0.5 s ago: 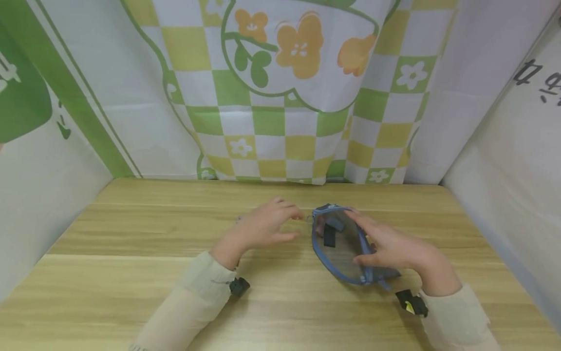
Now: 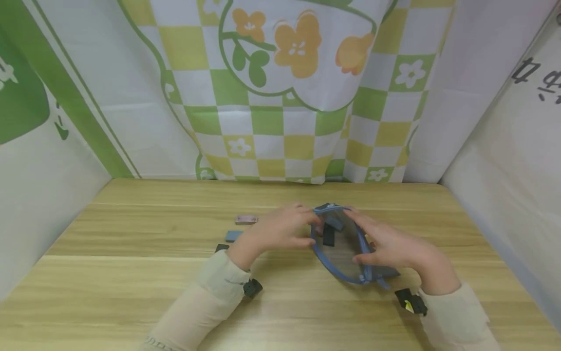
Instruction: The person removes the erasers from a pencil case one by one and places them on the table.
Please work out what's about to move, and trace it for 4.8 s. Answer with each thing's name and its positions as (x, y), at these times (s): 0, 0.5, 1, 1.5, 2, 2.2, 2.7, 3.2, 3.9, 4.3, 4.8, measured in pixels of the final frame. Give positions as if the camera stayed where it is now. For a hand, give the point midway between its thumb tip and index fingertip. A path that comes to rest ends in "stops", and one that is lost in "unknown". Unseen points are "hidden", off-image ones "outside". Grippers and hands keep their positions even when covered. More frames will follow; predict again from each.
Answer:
black eraser: (329, 235) (329, 235) (329, 235) (327, 237) (327, 239) (325, 242) (325, 251) stops
left hand: (308, 233) (324, 236) (330, 238) (329, 239) (325, 242) (324, 244) (322, 254) stops

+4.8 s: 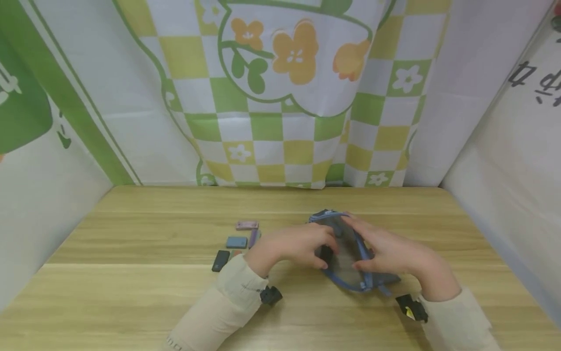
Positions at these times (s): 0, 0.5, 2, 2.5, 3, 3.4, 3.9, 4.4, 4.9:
black eraser: (325, 254) (319, 251) (292, 249) (281, 252) (271, 253) (265, 254) (258, 256) (250, 260) (251, 262)
left hand: (323, 257) (317, 254) (291, 250) (280, 252) (271, 254) (264, 256) (256, 257) (249, 260) (250, 263)

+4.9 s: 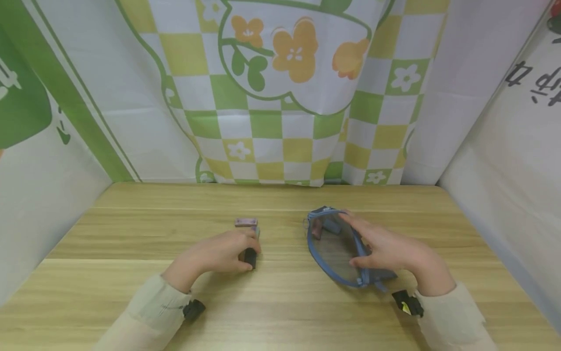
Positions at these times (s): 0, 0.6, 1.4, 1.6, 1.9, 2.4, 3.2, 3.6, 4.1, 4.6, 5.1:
pink eraser: (316, 229) (316, 229) (316, 229) (316, 229) (316, 229) (316, 229) hidden hidden hidden (323, 242) (322, 248)
left hand: (249, 259) (248, 260) (249, 257) (250, 254) (258, 252) (284, 245) (314, 242) (322, 245) (326, 244) (320, 246) (319, 249)

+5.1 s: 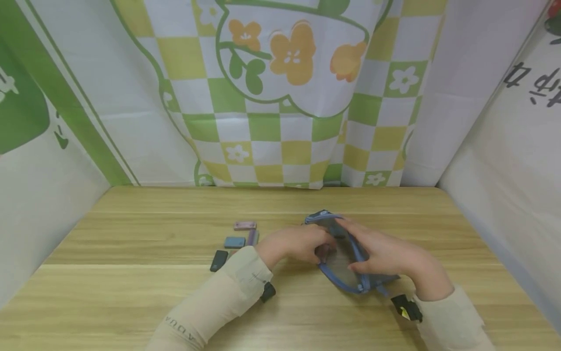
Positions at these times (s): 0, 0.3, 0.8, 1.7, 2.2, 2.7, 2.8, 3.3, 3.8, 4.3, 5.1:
pink eraser: (322, 251) (322, 252) (324, 257) (316, 258) (310, 258) (303, 258) (302, 258) (291, 253) (277, 245) (264, 238) (245, 234)
left hand: (318, 252) (319, 254) (321, 258) (312, 257) (306, 257) (301, 257) (299, 258) (289, 252) (273, 246) (261, 238) (243, 232)

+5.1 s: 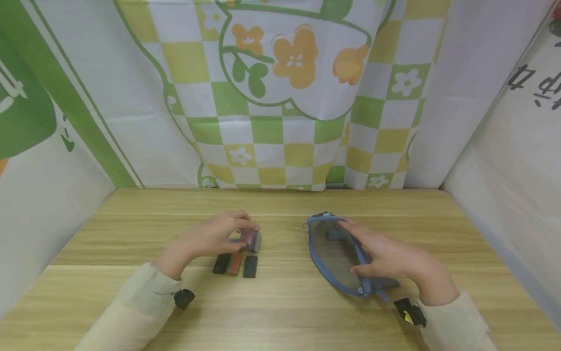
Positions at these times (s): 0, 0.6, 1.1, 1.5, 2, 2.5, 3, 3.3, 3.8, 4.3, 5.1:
pink eraser: (248, 236) (236, 229) (228, 226) stops
left hand: (246, 234) (234, 229) (226, 225) (227, 225) (228, 227) (227, 228) (227, 227) (228, 226) (239, 220) (258, 223) (289, 231)

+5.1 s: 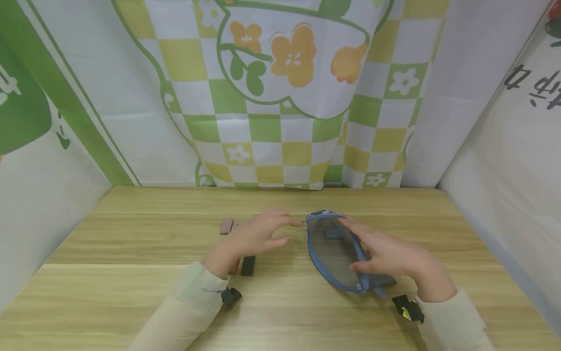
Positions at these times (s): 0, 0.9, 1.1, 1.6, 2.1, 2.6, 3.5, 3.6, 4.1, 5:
blue eraser: (334, 233) (334, 233) hidden hidden hidden hidden (332, 254) (333, 254) stops
left hand: (287, 230) (319, 241) (324, 242) (333, 245) (333, 245) (332, 249) (325, 252) stops

